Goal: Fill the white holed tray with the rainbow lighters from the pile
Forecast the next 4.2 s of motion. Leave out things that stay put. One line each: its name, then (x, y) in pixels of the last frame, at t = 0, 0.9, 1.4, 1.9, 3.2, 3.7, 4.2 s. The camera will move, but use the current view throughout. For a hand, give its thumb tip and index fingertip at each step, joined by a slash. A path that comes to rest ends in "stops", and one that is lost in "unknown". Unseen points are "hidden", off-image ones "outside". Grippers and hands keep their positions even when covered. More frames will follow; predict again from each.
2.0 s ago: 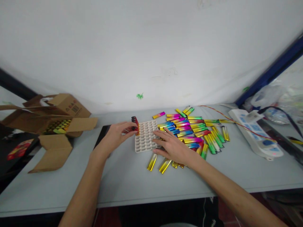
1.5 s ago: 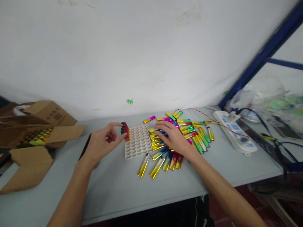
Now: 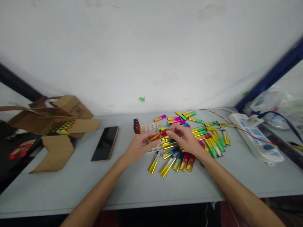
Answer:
red and gold lighter: (160, 136) (141, 134) (139, 134) (136, 136) stops
left hand: (160, 141)/(160, 139) (150, 129)/(144, 140) (145, 132)/(140, 141) (142, 124)/(139, 134) (141, 137)/(140, 135) (140, 137)/(133, 130) (139, 129)/(131, 134)
right hand: (167, 131)/(168, 135) (168, 133)/(167, 135) (168, 134)/(167, 135) (168, 134)/(168, 135) (181, 124)/(179, 125) (199, 119)/(205, 116) (213, 128)/(211, 127)

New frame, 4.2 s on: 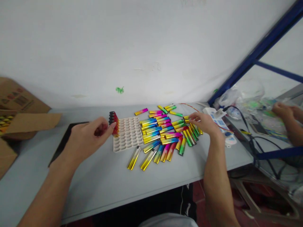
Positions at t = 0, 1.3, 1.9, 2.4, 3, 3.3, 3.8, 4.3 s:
red and gold lighter: hidden (144, 134) (128, 130) (121, 133) (121, 134) (114, 137) (101, 131) (111, 136)
left hand: (115, 125)/(106, 131) (141, 139)/(141, 136) (135, 132)/(132, 132) (129, 125)/(121, 140) (132, 128)/(124, 141) (122, 124)/(117, 140) (106, 119)/(108, 124) (114, 134)/(113, 131)
right hand: (190, 121)/(188, 120) (146, 133)/(150, 136) (150, 127)/(151, 127) (147, 131)/(146, 132) (147, 131)/(146, 132) (147, 130)/(147, 132) (148, 130)/(146, 131) (149, 129)/(149, 130)

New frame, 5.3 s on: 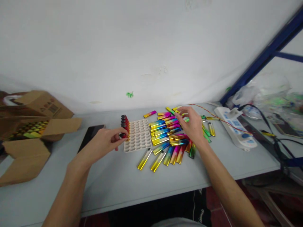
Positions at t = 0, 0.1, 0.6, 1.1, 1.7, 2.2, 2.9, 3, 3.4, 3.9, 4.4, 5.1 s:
red and gold lighter: hidden hidden hidden (189, 145) (189, 145) (190, 144) (183, 135) (172, 132) (142, 138) (136, 134) (133, 137) (125, 136)
left hand: (128, 139)/(128, 136) (128, 139)/(129, 135) (132, 139)/(130, 133) (142, 141)/(140, 140) (144, 143)/(144, 143) (147, 145)/(146, 146) (149, 145)/(150, 145) (151, 145)/(152, 141) (150, 141)/(151, 142) (141, 130)/(141, 138) (138, 128)/(135, 143) (127, 136)/(126, 132)
right hand: (176, 114)/(178, 112) (183, 111)/(183, 112) (192, 112)/(197, 109) (190, 142)/(191, 136) (186, 131)/(189, 128) (190, 143)/(187, 140) (190, 137)/(189, 135) (179, 135)/(178, 131) (145, 134)/(149, 130) (155, 127)/(153, 127) (153, 131)/(150, 131) (144, 149)/(143, 141)

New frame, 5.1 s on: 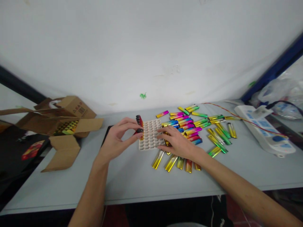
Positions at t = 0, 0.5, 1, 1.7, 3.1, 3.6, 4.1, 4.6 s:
red and gold lighter: hidden hidden hidden hidden (163, 141) (156, 138) (151, 139) (155, 143)
left hand: (143, 134)/(142, 131) (142, 140)/(141, 138) (142, 139)/(141, 137) (142, 137)/(142, 132) (167, 145)/(165, 146) (162, 138)/(163, 140) (160, 136)/(154, 146) (163, 140)/(159, 151)
right hand: (158, 148)/(157, 140) (158, 149)/(157, 141) (158, 149)/(157, 141) (196, 125)/(194, 123) (164, 141)/(171, 142) (173, 121)/(174, 123) (173, 124)/(176, 129) (175, 123)/(178, 130)

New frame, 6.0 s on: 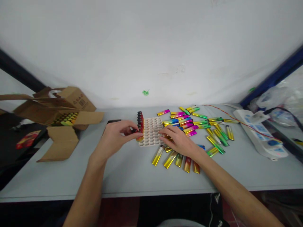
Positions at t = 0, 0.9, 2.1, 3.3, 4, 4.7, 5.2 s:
red and gold lighter: (196, 167) (196, 167) (201, 156) (151, 140) (142, 133) (139, 141) (140, 140)
left hand: (144, 134)/(140, 132) (146, 137)/(140, 139) (149, 132)/(145, 132) (155, 132)/(151, 145) (144, 128)/(144, 129) (143, 142)/(142, 140) (144, 143)/(146, 133)
right hand: (161, 139)/(158, 135) (162, 143)/(161, 136) (199, 160)/(199, 156) (172, 121)/(173, 125) (160, 140)/(159, 136) (162, 137)/(161, 135) (162, 138)/(162, 133)

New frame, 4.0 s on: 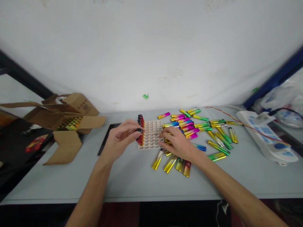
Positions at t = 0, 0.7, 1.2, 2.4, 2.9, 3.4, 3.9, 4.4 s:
red and gold lighter: (140, 137) (139, 144) (139, 144) (138, 143) (136, 141) (136, 141) (136, 143) (133, 144)
left hand: (142, 132)/(142, 133) (142, 146)/(141, 144) (144, 147)/(146, 137) (144, 120)/(143, 115) (144, 119)/(144, 114) (144, 120)/(144, 115) (144, 121)/(143, 115) (127, 117)/(129, 112)
right hand: (160, 144)/(159, 139) (162, 141)/(161, 138) (162, 141)/(161, 136) (156, 132)/(156, 133) (157, 132)/(156, 132) (157, 132)/(155, 133) (154, 157)/(150, 155) (150, 163)/(152, 156)

